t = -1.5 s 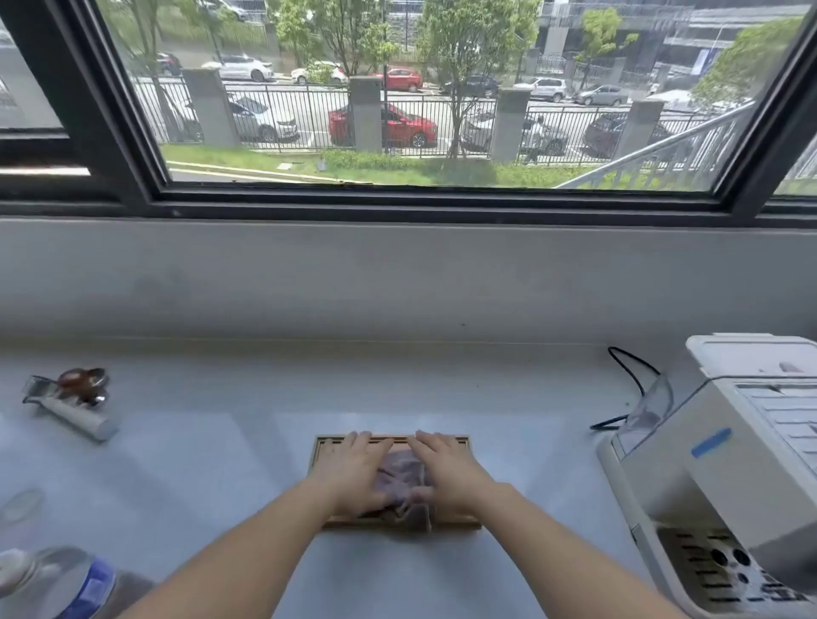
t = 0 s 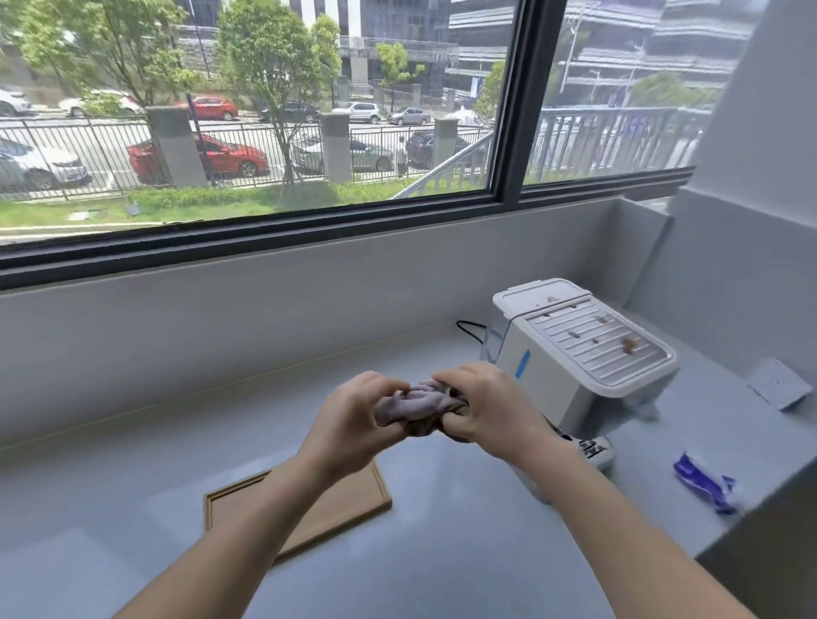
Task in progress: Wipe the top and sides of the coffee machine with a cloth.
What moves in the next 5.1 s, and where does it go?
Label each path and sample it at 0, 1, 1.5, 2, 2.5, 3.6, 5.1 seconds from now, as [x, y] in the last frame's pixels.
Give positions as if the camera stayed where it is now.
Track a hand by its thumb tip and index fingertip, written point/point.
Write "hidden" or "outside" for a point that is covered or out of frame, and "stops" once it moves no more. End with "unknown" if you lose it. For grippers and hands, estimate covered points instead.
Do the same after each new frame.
gray-brown cloth: [419, 406] [664, 360] [656, 368] [641, 345] [663, 291] [613, 335] [578, 328]
left hand: [403, 426]/[408, 393] [654, 379]/[650, 351] [644, 383]/[625, 365] [618, 370]/[610, 379] stops
right hand: [451, 414]/[443, 394] [684, 368]/[656, 335] [656, 357]/[667, 361] [640, 327]/[645, 341] [660, 271]/[657, 263] [615, 323]/[608, 324] [581, 322]/[569, 323]

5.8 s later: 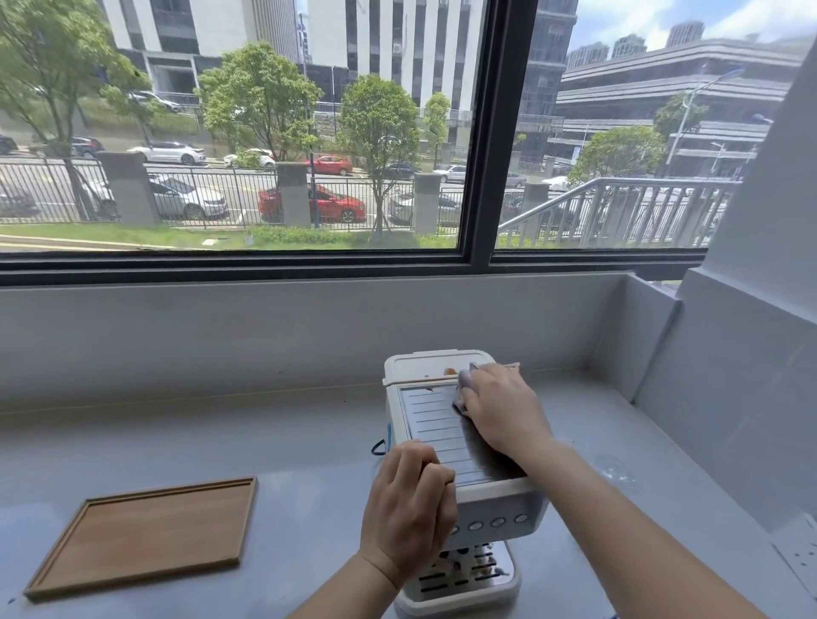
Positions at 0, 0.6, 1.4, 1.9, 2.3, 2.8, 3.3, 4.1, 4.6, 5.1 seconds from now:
gray-brown cloth: [465, 389] [467, 404] [464, 434] [471, 400] [485, 444] [456, 417] [410, 364] [485, 368] [482, 364] [455, 364]
left hand: [447, 474]/[445, 477] [448, 477]/[446, 482] [449, 477]/[445, 480] [451, 478]/[445, 482] [492, 471]/[506, 405] [439, 436]/[451, 417] [393, 375]/[402, 364] [466, 365]/[484, 362] [463, 367]/[472, 361] [436, 366]/[452, 359]
right hand: [466, 385]/[467, 391] [472, 407]/[469, 407] [468, 443]/[466, 440] [472, 398]/[471, 387] [481, 461]/[478, 393] [485, 415]/[488, 378] [457, 411]/[484, 370] [455, 417]/[488, 415] [448, 412]/[487, 376] [450, 414]/[488, 377]

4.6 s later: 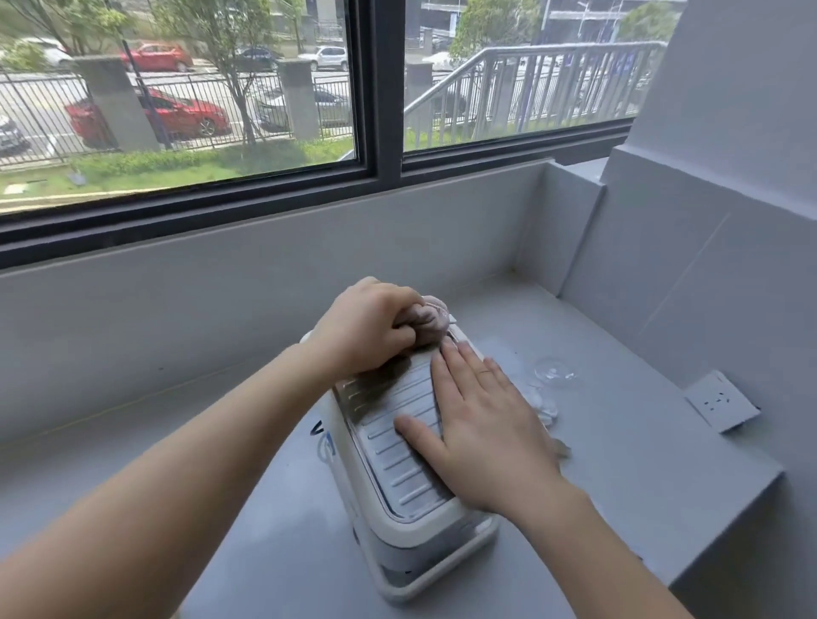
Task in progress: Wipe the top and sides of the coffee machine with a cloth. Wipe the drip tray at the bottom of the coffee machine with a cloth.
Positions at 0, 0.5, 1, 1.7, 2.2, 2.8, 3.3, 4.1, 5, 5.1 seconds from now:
gray-brown cloth: [425, 319] [392, 328] [355, 330] [417, 455] [481, 477] [552, 576] [487, 603] [480, 553] [470, 501] [467, 513]
left hand: [403, 330]/[412, 317] [369, 339]/[386, 321] [333, 353]/[346, 334] [412, 507]/[415, 471] [479, 502]/[496, 464] outside outside/[395, 591] [416, 598]/[396, 596] stops
right hand: [403, 410]/[438, 338] [405, 410]/[438, 338] [403, 411]/[438, 343] [453, 401]/[429, 386] [520, 502]/[503, 412] [570, 608]/[564, 514] outside/[477, 559] [488, 561]/[484, 532] [468, 490]/[467, 481] [469, 505]/[468, 497]

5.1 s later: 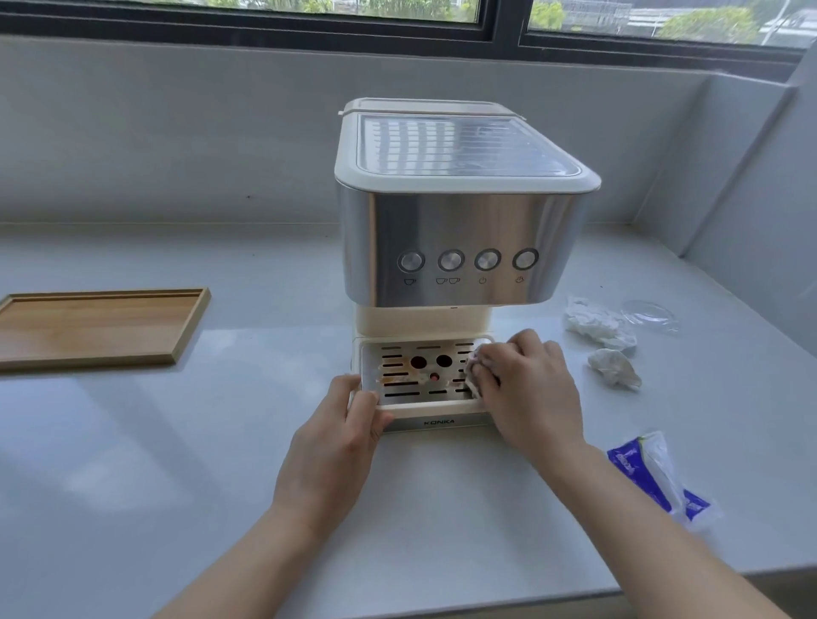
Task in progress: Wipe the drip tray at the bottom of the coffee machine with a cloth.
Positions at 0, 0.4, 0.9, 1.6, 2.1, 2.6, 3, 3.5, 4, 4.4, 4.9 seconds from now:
gray-brown cloth: [476, 373] [482, 391] [464, 346] [472, 343] [455, 366] [454, 362] [451, 363] [465, 367] [444, 352] [392, 371] [464, 368]
left hand: [380, 409]/[362, 410] [381, 411]/[362, 413] [382, 410]/[363, 409] [383, 409]/[363, 409] [384, 406]/[365, 411] [384, 407]/[363, 409] [383, 411]/[364, 408] [467, 396]/[457, 347] [450, 370]/[438, 355] [375, 386]/[381, 388] [453, 372]/[463, 348]
right hand: [481, 361]/[484, 359] [488, 370]/[481, 365] [479, 355]/[464, 348] [484, 346]/[468, 346] [460, 342]/[473, 351] [447, 379]/[446, 354] [447, 356]/[467, 360] [506, 388]/[493, 348] [503, 376]/[493, 348] [486, 388]/[481, 357] [486, 386]/[483, 352]

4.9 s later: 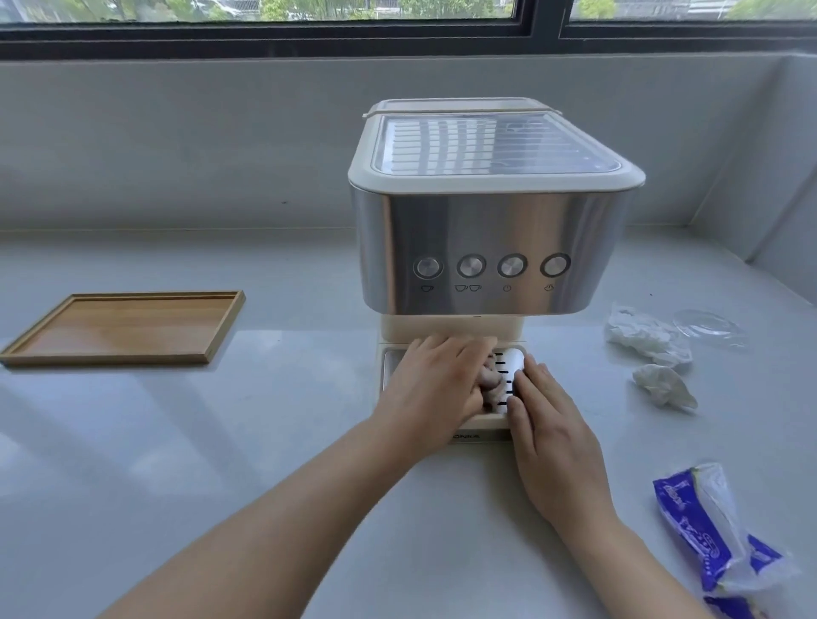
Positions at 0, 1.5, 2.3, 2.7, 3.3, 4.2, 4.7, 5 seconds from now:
gray-brown cloth: [490, 380] [454, 510] [545, 375] [537, 371] [523, 451] [432, 494] [362, 483] [233, 461]
left hand: [477, 384]/[489, 358] [434, 476]/[455, 431] [385, 395]/[395, 362] [388, 395]/[398, 358] [391, 394]/[394, 361] [431, 562]/[429, 430] [329, 507]/[343, 459] [196, 486]/[204, 458]
right hand: [514, 400]/[513, 363] [455, 505]/[457, 436] [549, 341]/[542, 333] [543, 369]/[533, 375] [527, 471]/[539, 461] [466, 508]/[422, 446] [393, 508]/[377, 489] [268, 467]/[240, 438]

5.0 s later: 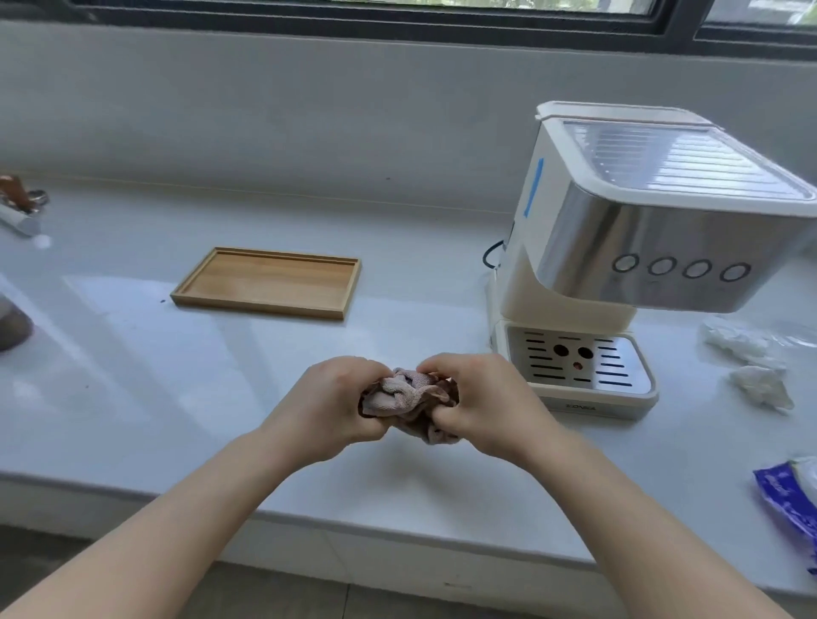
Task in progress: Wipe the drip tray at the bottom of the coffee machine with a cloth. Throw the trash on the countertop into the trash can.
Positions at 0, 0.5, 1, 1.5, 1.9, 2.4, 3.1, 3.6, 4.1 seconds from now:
gray-brown cloth: [411, 401] [297, 397] [301, 399] stops
small crumpled tissue: [762, 387] [762, 387] [762, 387] [762, 387] [762, 387] [762, 387] [762, 387] [762, 387] [768, 408]
left hand: [380, 416]/[383, 396] [267, 421]/[280, 392] [281, 418]/[285, 381] [330, 407]/[324, 334] [464, 381]/[457, 296] [764, 379]/[745, 256] outside outside outside/[778, 471]
right hand: [444, 408]/[417, 384] [329, 403]/[302, 373] [320, 412]/[301, 369] [365, 397]/[359, 341] [513, 373]/[509, 299] outside outside [789, 388]/[763, 359] [785, 414]/[758, 410]

